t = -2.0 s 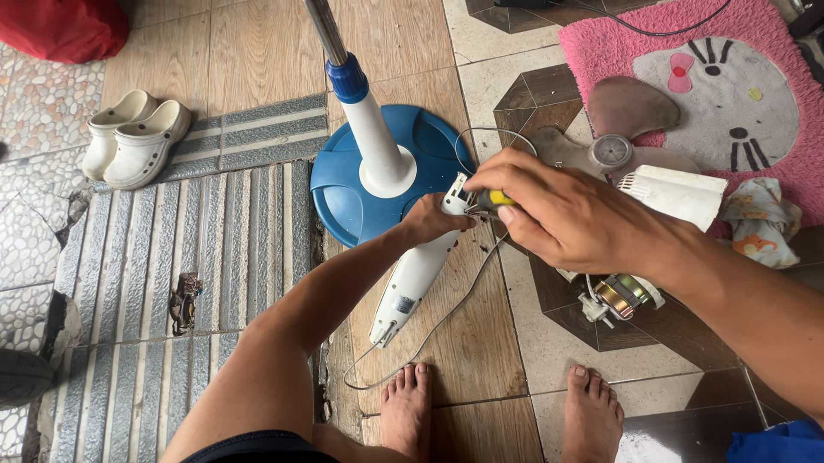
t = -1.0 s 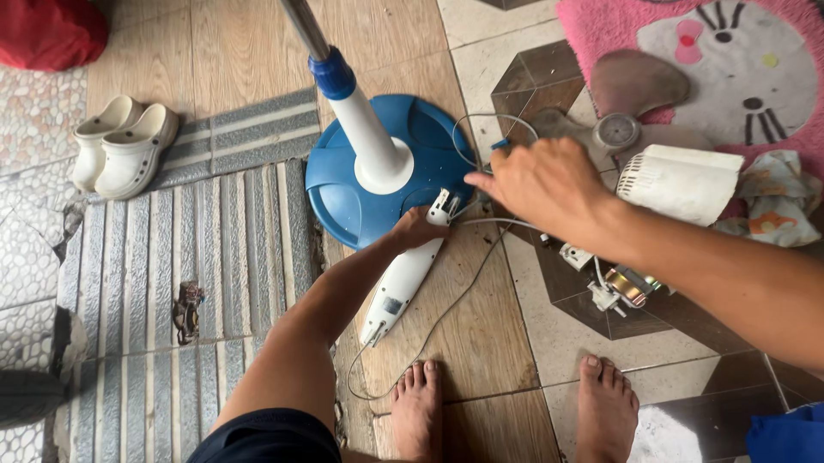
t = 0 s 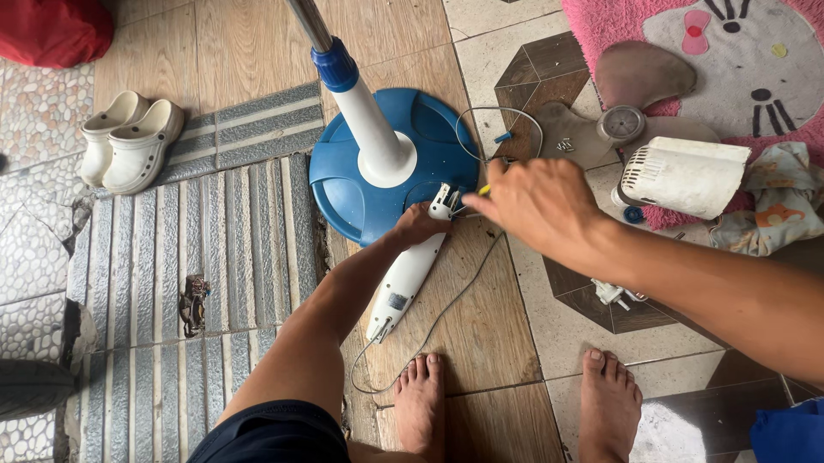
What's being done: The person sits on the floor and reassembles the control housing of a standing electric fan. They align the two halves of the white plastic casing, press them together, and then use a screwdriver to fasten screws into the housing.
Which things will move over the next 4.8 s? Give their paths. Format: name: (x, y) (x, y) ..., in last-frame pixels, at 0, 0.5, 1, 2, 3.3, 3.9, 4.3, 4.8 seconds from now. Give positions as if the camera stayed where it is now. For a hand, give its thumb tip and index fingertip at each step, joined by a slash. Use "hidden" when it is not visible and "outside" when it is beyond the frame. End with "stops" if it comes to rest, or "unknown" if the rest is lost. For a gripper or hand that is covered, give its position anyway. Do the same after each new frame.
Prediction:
yellow and black screwdriver: (476, 195) (477, 195) (477, 200) (479, 204) (482, 217) (500, 244) (515, 250) (574, 185)
left hand: (452, 229)/(448, 219) (453, 229)/(448, 213) (453, 230)/(446, 218) (455, 248)/(455, 225) (458, 248)/(457, 228) stops
right hand: (478, 202)/(518, 190) (481, 196)/(496, 157) (481, 205)/(514, 189) (478, 202)/(484, 167) (486, 230)/(503, 195) (493, 253)/(536, 250) (519, 250)/(566, 266) (586, 182)/(601, 168)

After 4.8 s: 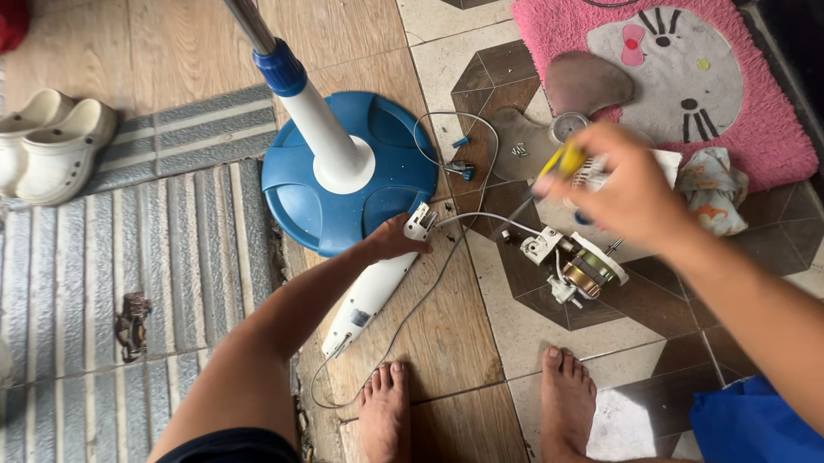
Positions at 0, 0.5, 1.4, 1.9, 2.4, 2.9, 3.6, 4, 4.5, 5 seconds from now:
white plastic fan control housing: (379, 280) (399, 256) (408, 230) (419, 228) stops
yellow and black screwdriver: (536, 192) (569, 182) (527, 165) (502, 155) (489, 234) (498, 252) stops
left hand: (429, 252)/(415, 226) (424, 218)/(423, 194) (419, 190)/(425, 195) (432, 221)/(437, 198) (437, 225)/(436, 206) (438, 217)/(435, 196) stops
right hand: (546, 190)/(559, 175) (524, 144)/(534, 151) (525, 159)/(530, 152) (490, 166)/(491, 164) (449, 218)/(454, 215) (448, 208)/(455, 219) (452, 214)/(458, 217) stops

